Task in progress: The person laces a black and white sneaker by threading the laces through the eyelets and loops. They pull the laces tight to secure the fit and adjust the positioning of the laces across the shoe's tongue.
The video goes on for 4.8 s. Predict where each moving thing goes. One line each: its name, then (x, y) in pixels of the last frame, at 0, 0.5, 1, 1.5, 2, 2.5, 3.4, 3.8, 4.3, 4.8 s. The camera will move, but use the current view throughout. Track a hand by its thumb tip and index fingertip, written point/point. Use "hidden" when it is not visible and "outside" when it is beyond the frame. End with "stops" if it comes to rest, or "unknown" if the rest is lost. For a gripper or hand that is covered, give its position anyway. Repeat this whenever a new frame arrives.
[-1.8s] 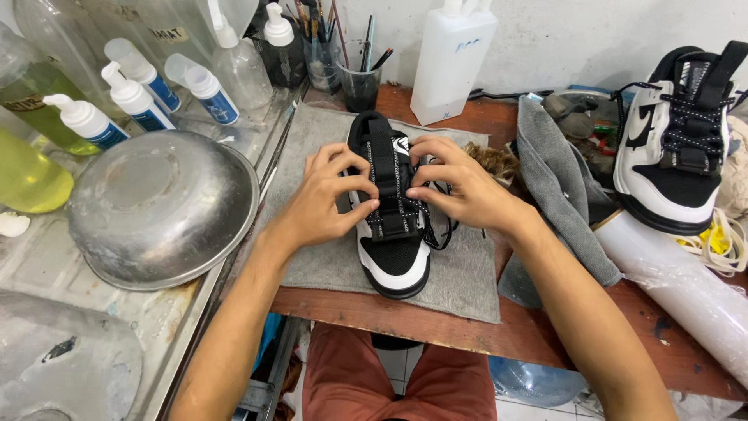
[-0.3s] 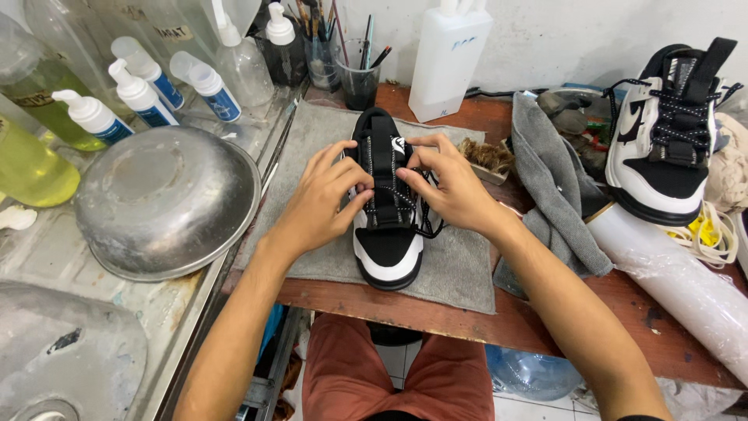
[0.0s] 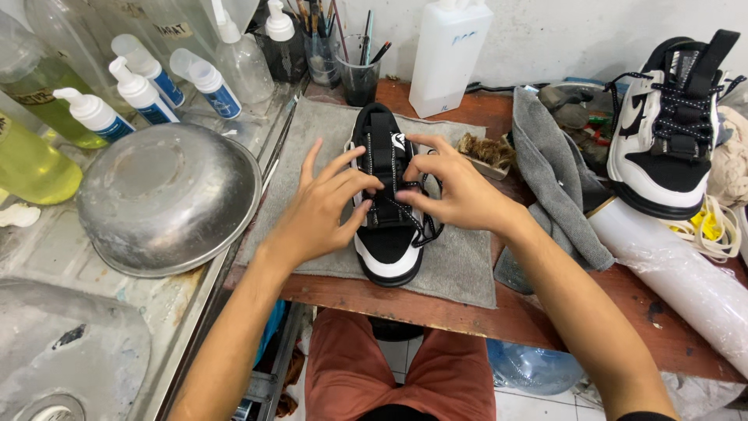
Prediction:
black speckled shoelace: (407, 208) (403, 214) (402, 218) (408, 209) (412, 176) (413, 166) (424, 172) (420, 167) (428, 191) (418, 181)
left hand: (369, 204)/(380, 191) (363, 234)/(379, 192) (361, 234)/(374, 221) (367, 207)/(376, 199) (400, 161)/(410, 141) (400, 142)/(417, 124) (417, 144)/(437, 141) (417, 140)/(439, 133) (402, 230)/(373, 133) (396, 202)/(404, 189)
right hand: (401, 195)/(412, 188) (412, 226)/(408, 199) (408, 224)/(408, 208) (409, 182)/(416, 185) (414, 157)/(412, 167) (418, 181)/(411, 149) (398, 192)/(402, 189) (380, 225)/(370, 187) (382, 164)/(380, 193) (384, 151)/(390, 186)

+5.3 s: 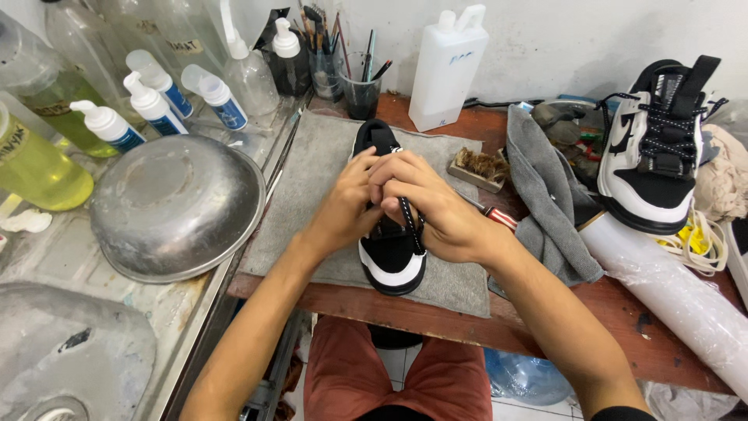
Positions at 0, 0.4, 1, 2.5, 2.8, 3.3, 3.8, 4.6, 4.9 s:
black speckled shoelace: (409, 220) (413, 213) (428, 228) (417, 217) (411, 219) (407, 198) (422, 213) (402, 211) (402, 223)
left hand: (394, 202)/(390, 200) (394, 191)/(387, 186) (408, 194)/(401, 191) (418, 201)/(401, 194) (410, 194)/(403, 203) (392, 182)/(391, 191) (395, 189)/(397, 193) (383, 206)/(392, 192) (383, 241)/(383, 200)
right hand: (383, 196)/(399, 217) (389, 193)/(398, 214) (394, 196)/(402, 210) (403, 210)/(405, 216) (394, 205)/(397, 212) (405, 213)/(412, 228) (423, 211)/(425, 237) (408, 200)/(395, 192) (402, 222)/(400, 218)

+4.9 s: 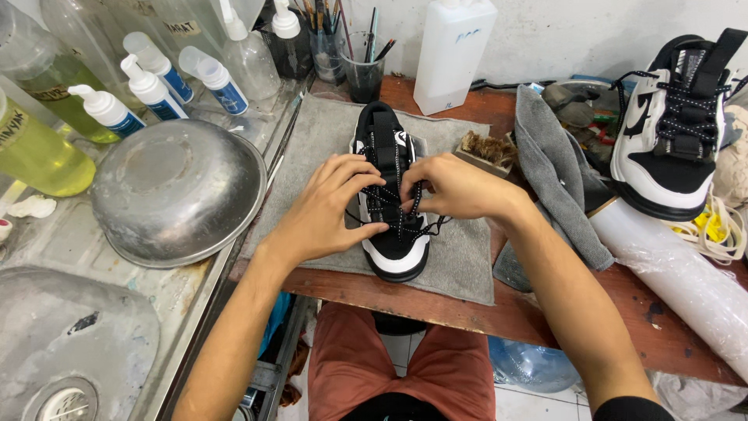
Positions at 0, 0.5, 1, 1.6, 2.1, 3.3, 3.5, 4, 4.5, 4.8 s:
black speckled shoelace: (403, 208) (407, 208) (403, 197) (393, 192) (393, 187) (412, 209) (408, 210) (405, 206) (405, 203) (400, 199)
left hand: (383, 227)/(383, 185) (384, 231)/(382, 187) (382, 169)/(390, 164) (372, 171)/(384, 150) (370, 163)/(373, 155) (363, 199)/(378, 170) (362, 197)/(375, 174) (389, 237)/(392, 181) (389, 233)/(391, 178) (371, 167)/(380, 156)
right hand: (403, 207)/(401, 204) (415, 207)/(415, 203) (393, 198)/(396, 192) (389, 161)/(395, 166) (401, 160)/(402, 166) (418, 191)/(423, 184) (416, 176)/(419, 178) (419, 196)/(411, 191) (412, 176)/(415, 174) (413, 164)/(411, 160)

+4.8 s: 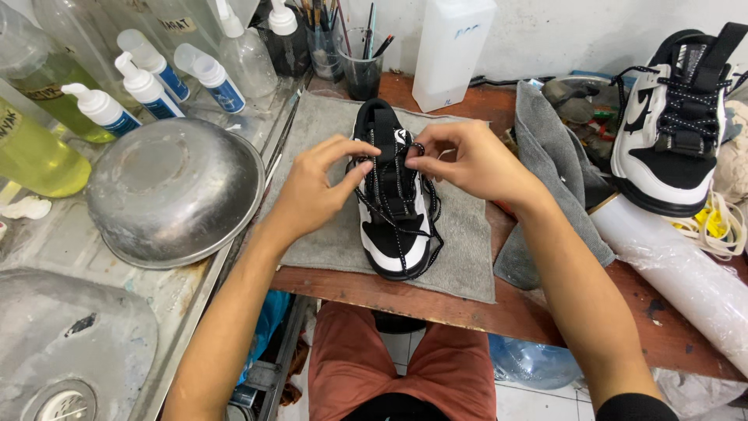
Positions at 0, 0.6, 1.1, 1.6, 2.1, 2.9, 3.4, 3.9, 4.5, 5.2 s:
black speckled shoelace: (400, 196) (418, 183) (390, 212) (375, 208) (385, 214) (381, 213) (381, 210) (382, 207) (372, 206) (369, 202)
left hand: (370, 165)/(379, 153) (362, 157)/(370, 146) (364, 208)/(375, 205) (362, 214)/(369, 204) (367, 213)/(370, 208) (362, 214)/(365, 203) (360, 210)/(362, 202) (360, 212)/(365, 204) (356, 207)/(352, 209) (347, 201)/(353, 192)
right hand: (413, 161)/(411, 157) (442, 126)/(446, 112) (395, 207)/(385, 203) (381, 210)/(392, 206) (380, 203)/(385, 200) (371, 197)/(373, 195) (379, 197)/(376, 193) (377, 196)/(375, 193) (364, 190)/(368, 189) (361, 196)/(359, 187)

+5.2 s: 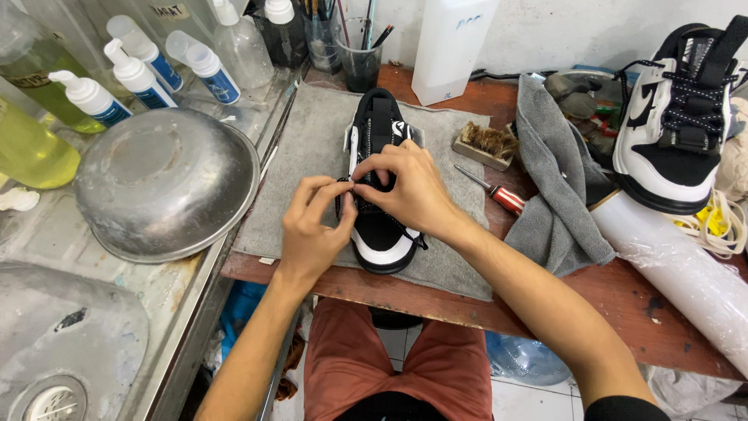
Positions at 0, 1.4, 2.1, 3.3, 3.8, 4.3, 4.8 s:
black speckled shoelace: (367, 196) (382, 201) (424, 174) (403, 196) (410, 188) (431, 182) (386, 188)
left hand: (344, 195)/(350, 186) (362, 207)/(357, 167) (338, 164)/(369, 174) (374, 186)/(376, 180) (391, 160)/(397, 148) (396, 164)/(398, 135) (387, 155)/(396, 137)
right hand: (359, 190)/(356, 181) (382, 186)/(387, 170) (483, 73)/(486, 91) (418, 197)/(422, 208) (407, 169)/(403, 181) (413, 156)/(394, 140) (390, 196)/(384, 191)

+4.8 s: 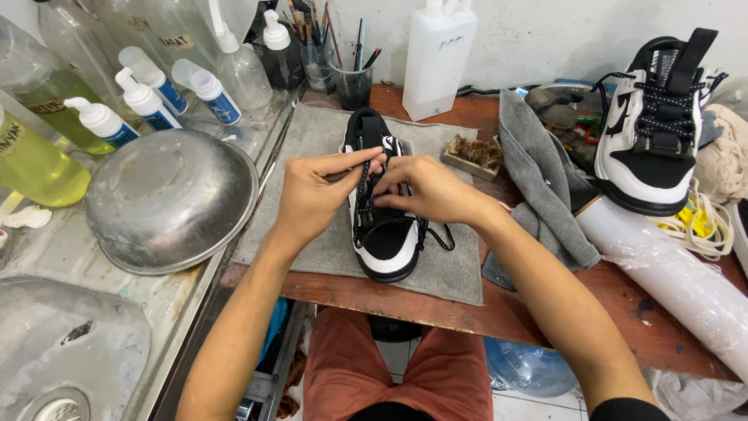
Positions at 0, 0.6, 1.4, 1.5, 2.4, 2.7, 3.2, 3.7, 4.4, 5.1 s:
black speckled shoelace: (372, 196) (384, 193) (406, 180) (403, 180) (406, 174) (426, 171) (423, 169) (424, 175) (417, 146) (421, 146)
left hand: (370, 166)/(377, 149) (390, 197)/(378, 124) (406, 189)/(400, 156) (401, 184)/(402, 167) (401, 175)/(393, 135) (387, 175)/(386, 152) (391, 173)/(384, 127) (400, 173)/(407, 158) (388, 170)/(398, 162) (395, 176)/(402, 167)
right hand: (377, 204)/(371, 200) (380, 174)/(370, 173) (381, 162)/(378, 157) (379, 163)/(377, 159) (386, 153)/(387, 152) (399, 143)/(400, 144) (393, 146)/(394, 146) (389, 151)/(390, 150) (403, 139)/(407, 139) (429, 130)/(427, 126)

